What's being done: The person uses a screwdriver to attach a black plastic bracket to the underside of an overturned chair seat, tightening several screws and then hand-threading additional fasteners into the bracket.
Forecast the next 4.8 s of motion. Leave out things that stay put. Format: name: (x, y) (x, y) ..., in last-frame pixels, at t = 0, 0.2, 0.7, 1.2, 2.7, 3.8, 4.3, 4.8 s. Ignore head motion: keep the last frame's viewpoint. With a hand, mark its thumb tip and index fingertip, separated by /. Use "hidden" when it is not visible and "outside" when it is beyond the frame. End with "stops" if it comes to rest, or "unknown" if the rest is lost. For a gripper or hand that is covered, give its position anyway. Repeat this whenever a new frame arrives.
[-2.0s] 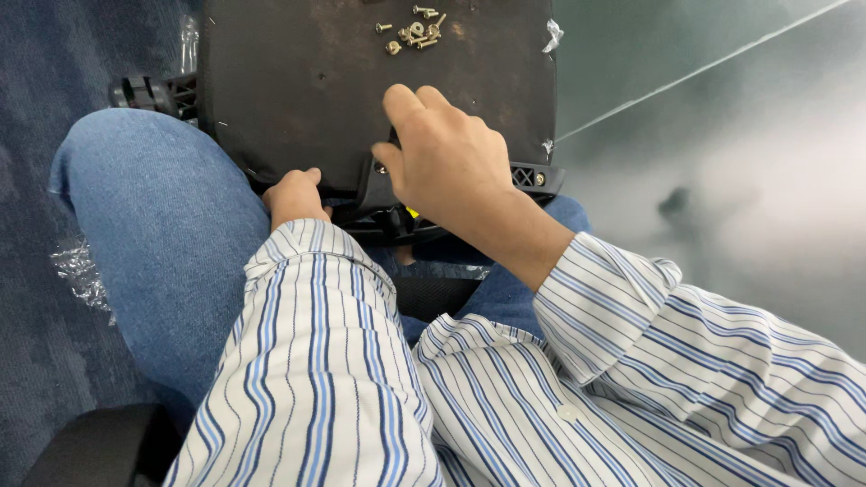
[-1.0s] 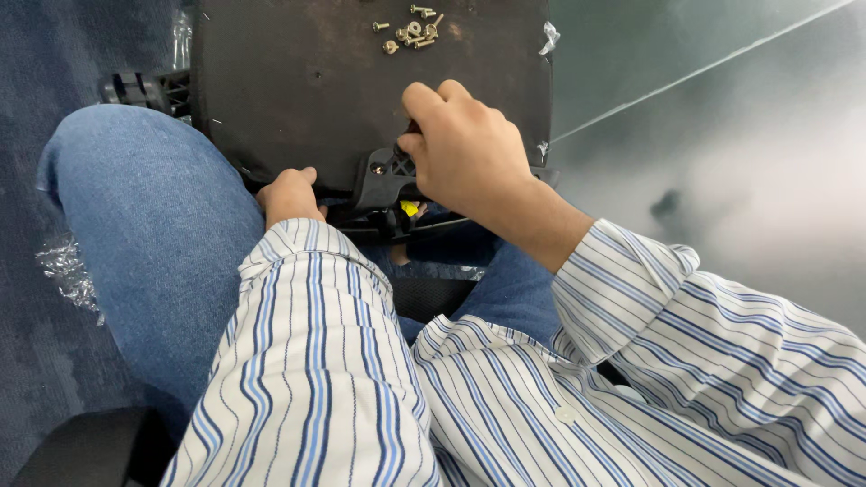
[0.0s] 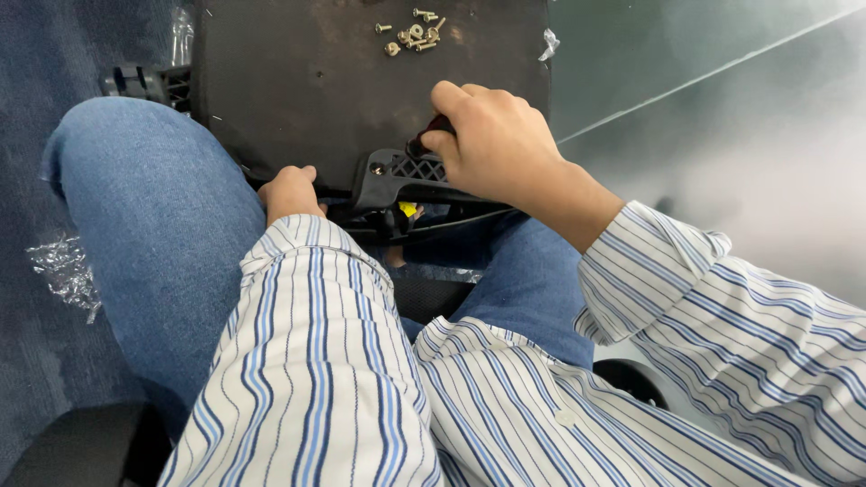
red and black screwdriver: (430, 135) (430, 139) (427, 145) (400, 158) (434, 166) (423, 168) (414, 172) (436, 171)
left hand: (308, 172)/(286, 196) (308, 174)/(286, 195) (307, 173)/(285, 192) (306, 169)/(283, 185) (306, 214)/(292, 201) (321, 213)/(307, 195) (315, 218)/(307, 196) (318, 218)/(305, 202)
right hand: (433, 139)/(449, 119) (432, 153)/(442, 115) (426, 156)/(443, 135) (397, 173)/(422, 165) (431, 181)/(456, 167) (434, 193)/(454, 161) (416, 191)/(445, 173) (458, 192)/(460, 156)

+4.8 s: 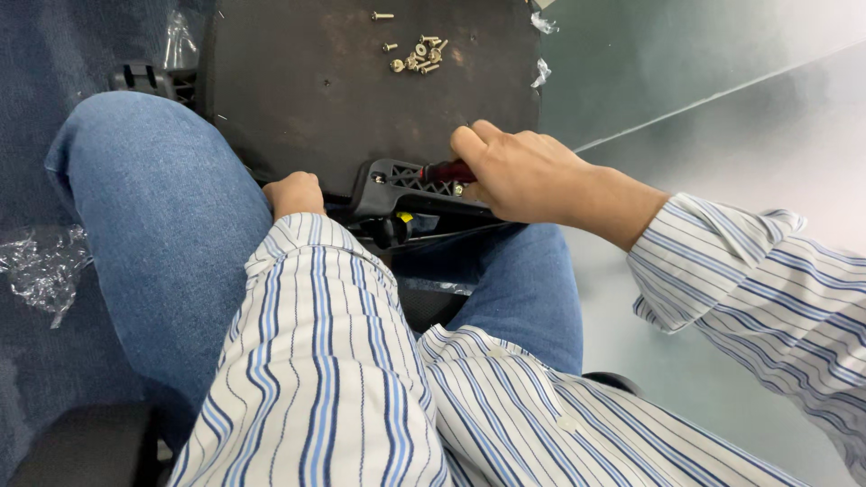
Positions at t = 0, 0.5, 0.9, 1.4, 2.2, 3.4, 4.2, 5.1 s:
red and black screwdriver: (447, 172) (446, 165) (424, 165) (426, 170) (435, 167) (518, 181) (510, 182) (496, 169)
left hand: (316, 220)/(303, 204) (317, 217)/(304, 206) (320, 220)/(305, 206) (321, 217)/(306, 200) (322, 215)/(306, 194) (409, 227)/(414, 173) (408, 247)/(417, 176) (414, 209)/(413, 180)
right hand: (467, 193)/(470, 158) (456, 174)/(477, 164) (467, 174)/(432, 161) (438, 189)/(440, 165) (432, 181)/(441, 167) (524, 194)/(525, 176) (515, 191)/(517, 176) (508, 181)/(532, 177)

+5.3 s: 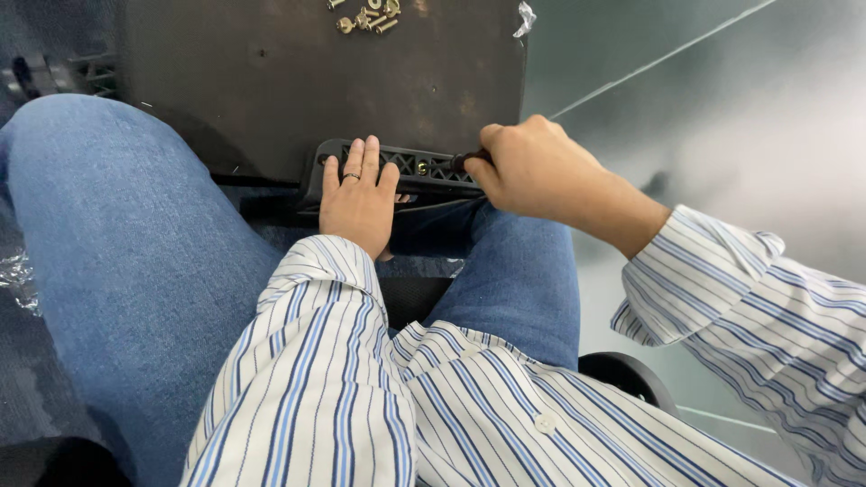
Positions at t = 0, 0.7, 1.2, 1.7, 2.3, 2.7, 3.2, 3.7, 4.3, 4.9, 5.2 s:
red and black screwdriver: (472, 160) (446, 149) (440, 161) (439, 158) (440, 170) (434, 182) (441, 178) (438, 180) (431, 194) (447, 187) (436, 180)
black chair seat: (325, 62) (306, 62) (347, 78) (393, 103) (399, 103) (391, 103) (391, 103) (383, 103) (381, 104) (377, 108) (374, 109)
black plastic armrest bracket: (421, 169) (390, 167) (365, 190) (391, 197) (397, 195) (392, 193) (393, 195) (385, 197) (386, 199) (383, 204) (378, 202)
left hand: (387, 226)/(386, 178) (364, 146)/(368, 170) (343, 162)/(321, 173) (396, 210)/(381, 207) (399, 210)/(371, 205) (399, 206)/(362, 207) (401, 207)/(361, 210) (398, 208)/(361, 208) (397, 209)/(358, 217) (398, 211)/(371, 214) (394, 208)/(368, 214)
right hand: (470, 163)/(501, 164) (453, 137)/(475, 148) (443, 158)/(462, 142) (460, 164)/(442, 142) (439, 165)/(482, 147) (446, 193)/(457, 169) (468, 184)/(463, 161) (450, 192)/(464, 167) (446, 211)/(455, 191) (456, 173)/(469, 174) (458, 193)/(448, 165)

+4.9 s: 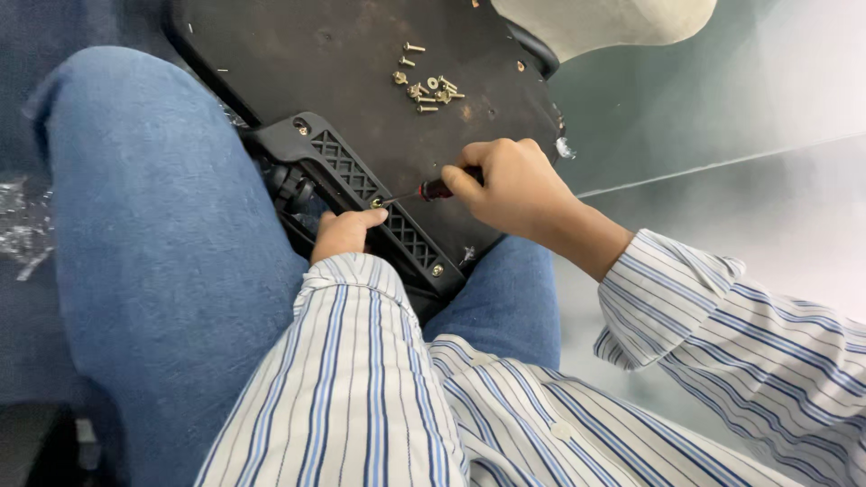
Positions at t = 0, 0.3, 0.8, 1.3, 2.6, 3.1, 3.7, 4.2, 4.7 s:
red and black screwdriver: (438, 188) (429, 176) (434, 185) (484, 202) (496, 233) (495, 234) (466, 218) (469, 221) (451, 234)
black chair seat: (382, 100) (379, 100) (379, 98) (403, 107) (402, 108) stops
black plastic armrest bracket: (369, 199) (365, 196) (367, 195) (361, 182) (352, 170) (354, 168) (348, 164) (348, 167) (348, 173)
left hand: (383, 213)/(355, 213) (379, 209)/(351, 213) (378, 209)/(349, 212) (369, 188)/(346, 185) (408, 221)/(385, 229) (407, 222)/(380, 227) (403, 220)/(379, 224) (404, 224)/(377, 227) (404, 229)/(375, 231)
right hand: (451, 173)/(463, 180) (449, 193)/(444, 163) (450, 182)/(478, 181) (506, 204)/(515, 204) (509, 242)/(515, 227) (509, 244)/(515, 227) (481, 223)/(516, 221) (481, 242)/(489, 202) (459, 222)/(488, 238)

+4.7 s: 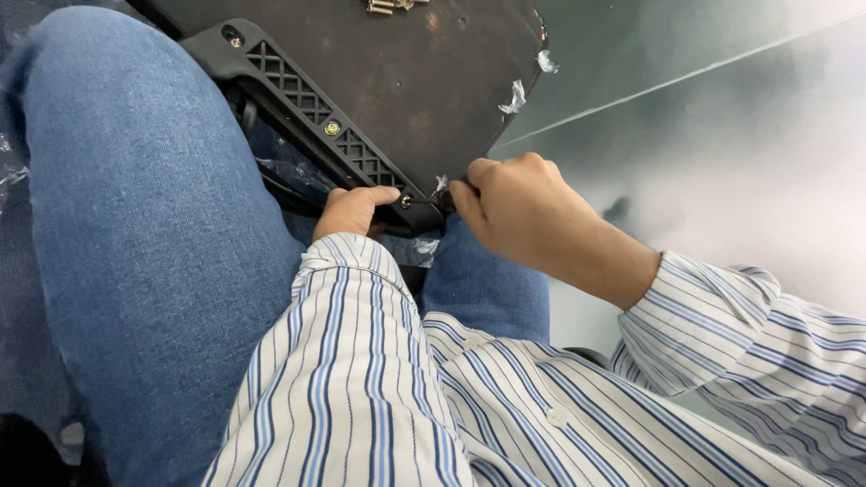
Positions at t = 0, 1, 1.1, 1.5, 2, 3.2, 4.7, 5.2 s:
red and black screwdriver: (447, 200) (459, 199) (471, 192) (479, 198) (509, 158) (554, 94) (521, 80) (460, 162)
black chair seat: (379, 54) (385, 56) (377, 55) (395, 60) (408, 69) (414, 80) (379, 83) (337, 95)
black plastic armrest bracket: (327, 130) (326, 132) (323, 133) (337, 118) (369, 102) (403, 92) (246, 99) (273, 80)
left hand: (394, 193)/(363, 194) (401, 199)/(369, 200) (398, 197)/(373, 199) (373, 173)/(359, 178) (341, 164)/(306, 161) (323, 146)/(314, 141) (48, 68)/(107, 81) (132, 31)/(97, 9)
right hand: (455, 187)/(487, 204) (475, 184)/(496, 201) (485, 168)/(498, 192) (502, 185)/(500, 197) (550, 162)/(528, 169) (560, 119)/(558, 119) (529, 106)/(537, 100) (466, 187)/(473, 183)

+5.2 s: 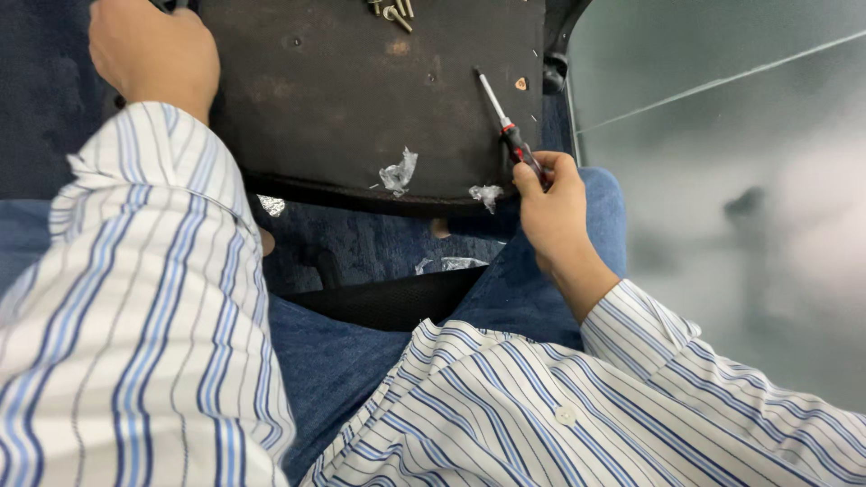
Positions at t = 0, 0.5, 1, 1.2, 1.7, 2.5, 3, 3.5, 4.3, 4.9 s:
red and black screwdriver: (511, 135) (480, 178) (477, 183) (465, 183) (452, 181) (437, 164) (439, 161) (441, 153) (490, 199) (560, 197)
black chair seat: (372, 68) (387, 57) (367, 42) (363, 35) (362, 36) (366, 28) (364, 30) (372, 15) (344, 11) (344, 11)
black plastic armrest bracket: (252, 72) (216, 24) (216, 24) (216, 24) (216, 24) (216, 24) (216, 24) (216, 24) (216, 24) hidden
clear plastic scrap: (398, 172) (398, 172) (350, 127) (329, 125) (378, 151) hidden hidden hidden hidden hidden
clear plastic scrap: (486, 196) (486, 196) (486, 196) (486, 196) (486, 196) hidden hidden (420, 252) (416, 210) (407, 171)
left hand: (175, 20)/(145, 0) (370, 133)/(331, 97) (326, 137)/(307, 124) (341, 146)/(324, 137) (393, 160)/(371, 170) (409, 195)/(397, 194) (401, 212)/(398, 212) (436, 272)/(438, 267) (406, 242)/(399, 238) (553, 229)/(539, 224)
right hand: (516, 165)/(527, 159) (495, 211)/(494, 203) (499, 218)/(489, 208) (493, 221)/(482, 209) (478, 223)/(470, 204) (454, 205)/(448, 189) (452, 206)/(450, 187) (460, 197)/(450, 183) (514, 239)/(498, 229) (548, 249)/(538, 222)

